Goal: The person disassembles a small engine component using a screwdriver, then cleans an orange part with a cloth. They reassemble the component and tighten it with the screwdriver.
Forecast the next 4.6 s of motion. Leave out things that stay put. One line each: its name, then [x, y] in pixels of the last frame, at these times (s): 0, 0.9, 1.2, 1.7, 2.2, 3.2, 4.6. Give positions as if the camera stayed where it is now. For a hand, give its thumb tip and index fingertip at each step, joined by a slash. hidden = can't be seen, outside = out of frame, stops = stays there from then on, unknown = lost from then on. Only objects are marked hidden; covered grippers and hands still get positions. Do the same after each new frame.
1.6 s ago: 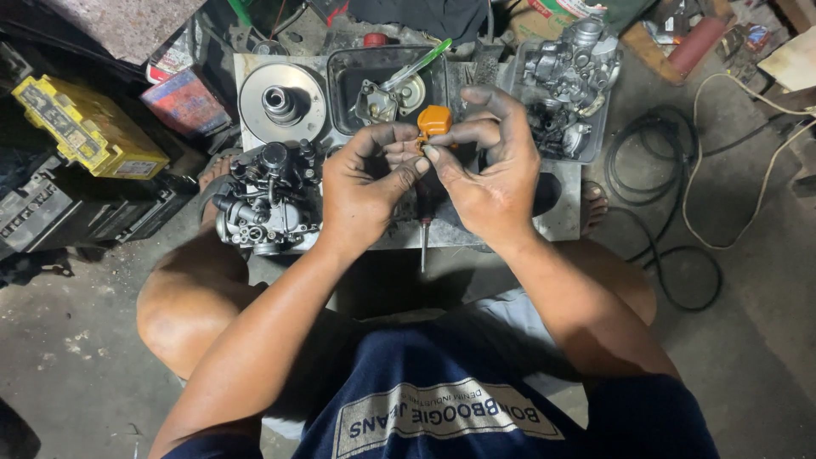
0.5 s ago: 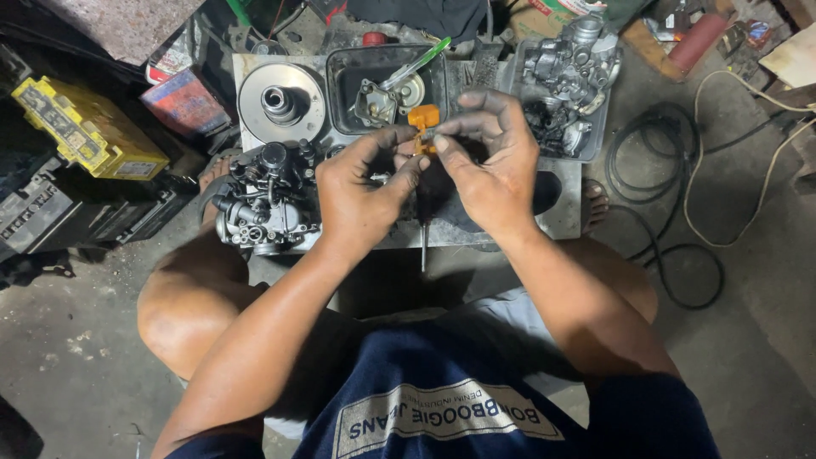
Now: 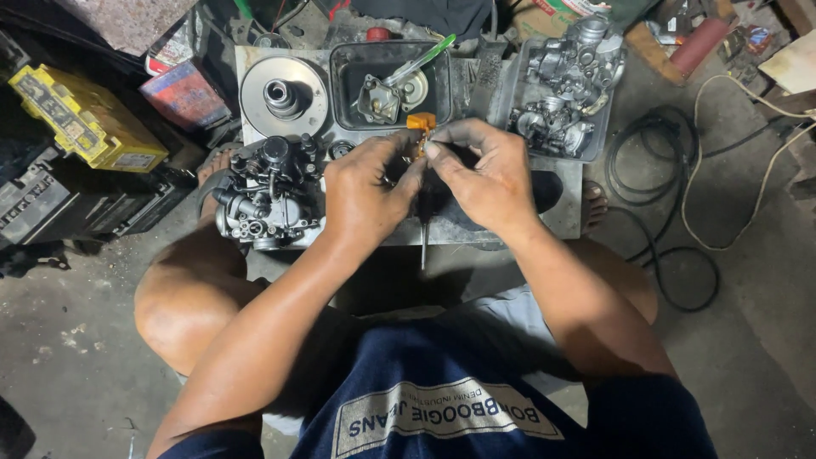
orange carburetor float: [421, 133] [420, 143] [424, 151] [414, 165] [409, 169] [395, 192] [394, 190]
left hand: [421, 159]/[415, 139] [427, 170]/[418, 143] [424, 186]/[414, 123] [404, 196]/[402, 139] [398, 201]/[399, 143] [379, 219]/[380, 174] [378, 218]/[377, 173]
right hand: [426, 149]/[430, 140] [439, 140]/[436, 141] [444, 142]/[442, 142] [437, 159]/[435, 157] [421, 181]/[420, 153] [422, 214]/[410, 169] [413, 211]/[402, 177]

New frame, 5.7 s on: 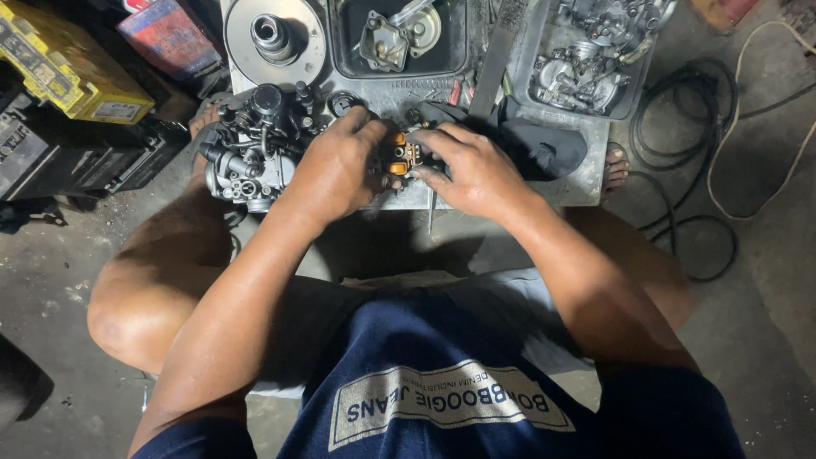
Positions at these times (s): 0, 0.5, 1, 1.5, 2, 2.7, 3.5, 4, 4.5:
left hand: [380, 185]/[384, 133] [379, 186]/[383, 133] [382, 186]/[382, 134] [377, 186]/[384, 132] [384, 182]/[386, 135] [394, 177]/[391, 140] [397, 164]/[395, 145] [398, 167]/[395, 149] [400, 169]/[398, 153]

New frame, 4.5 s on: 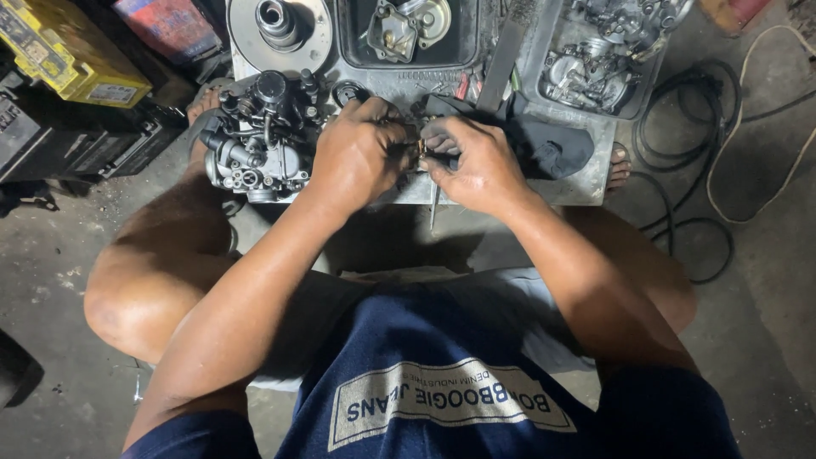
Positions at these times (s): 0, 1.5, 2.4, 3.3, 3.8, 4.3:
black and red screwdriver: [436, 193] [439, 173] [462, 168] [501, 89] [489, 96] [465, 150]
right hand: [427, 162]/[426, 135] [439, 182]/[455, 146] [470, 164]/[477, 134] [492, 109]/[569, 53] [480, 116]/[553, 58] [440, 170]/[486, 107]

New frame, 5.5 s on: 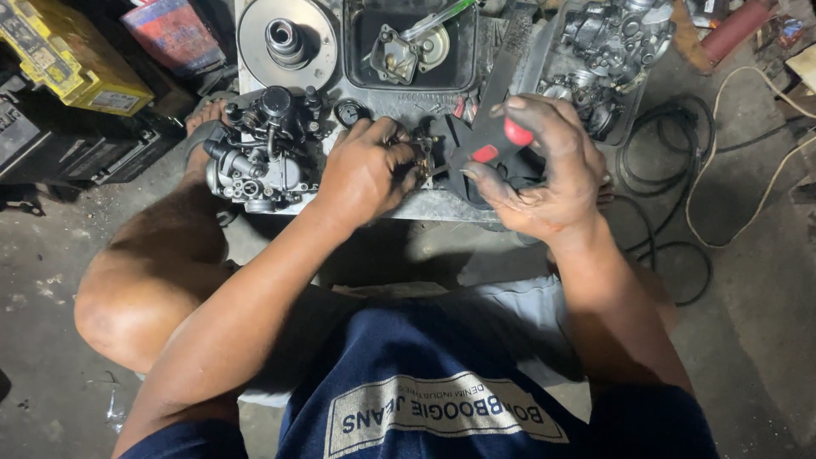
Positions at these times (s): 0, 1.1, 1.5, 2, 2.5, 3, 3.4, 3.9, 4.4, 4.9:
left hand: [406, 173]/[410, 155] [412, 189]/[411, 158] [411, 193]/[410, 158] [401, 193]/[412, 156] stops
right hand: [467, 158]/[517, 103] [482, 168]/[488, 107] [445, 170]/[482, 109] [446, 163]/[485, 101] [446, 159]/[481, 105] [488, 166]/[488, 98] [458, 156]/[482, 110] [491, 162]/[491, 100] [451, 165]/[483, 118] [479, 159]/[483, 102]

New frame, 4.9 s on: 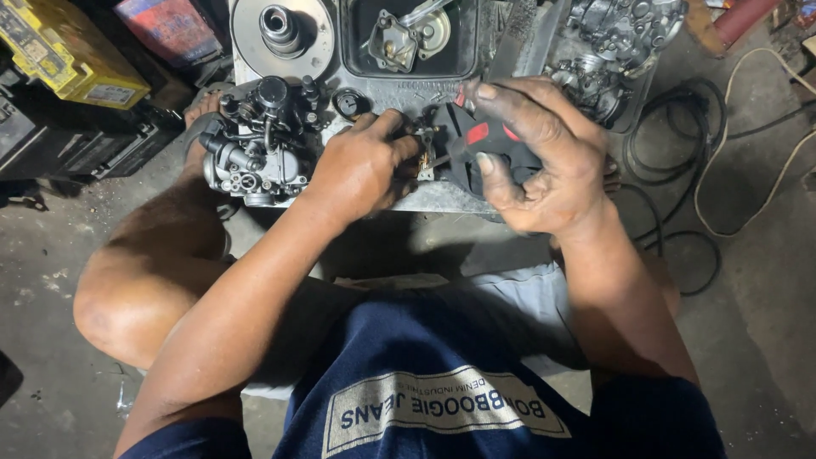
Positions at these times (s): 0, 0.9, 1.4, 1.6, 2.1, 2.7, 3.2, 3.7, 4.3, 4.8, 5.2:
left hand: [401, 184]/[411, 146] [398, 183]/[412, 143] [399, 182]/[411, 144] [401, 180]/[410, 144] [400, 182]/[412, 143] [402, 180]/[410, 144] [403, 181]/[410, 144] [399, 182]/[411, 145] [396, 182]/[412, 143] [397, 183]/[410, 144] [402, 187]/[410, 98]
right hand: [479, 150]/[483, 89] [487, 151]/[490, 86] [492, 160]/[491, 80] [496, 149]/[494, 78] [459, 151]/[489, 89] [468, 151]/[484, 92] [479, 158]/[489, 81] [477, 154]/[488, 103] [473, 162]/[491, 96] [470, 157]/[499, 95] [479, 160]/[495, 95]

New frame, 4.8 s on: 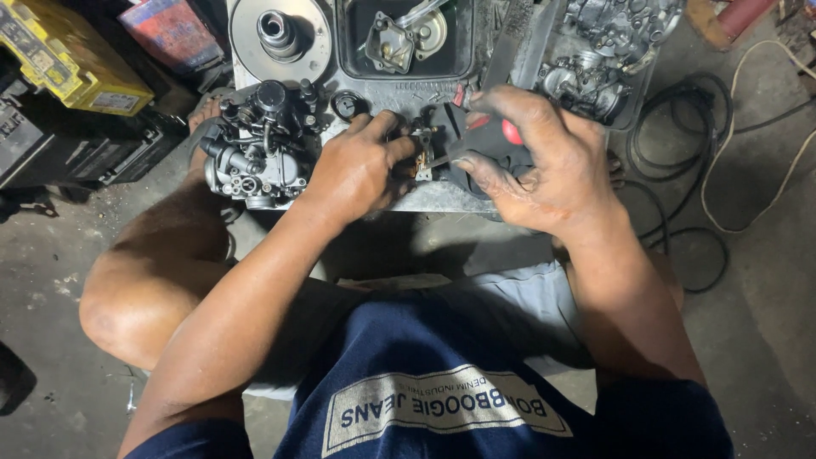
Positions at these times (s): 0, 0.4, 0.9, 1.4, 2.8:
left hand: [396, 187]/[407, 147] [401, 190]/[405, 103] [402, 191]/[403, 105] [402, 191]/[402, 106] [392, 189]/[393, 112]

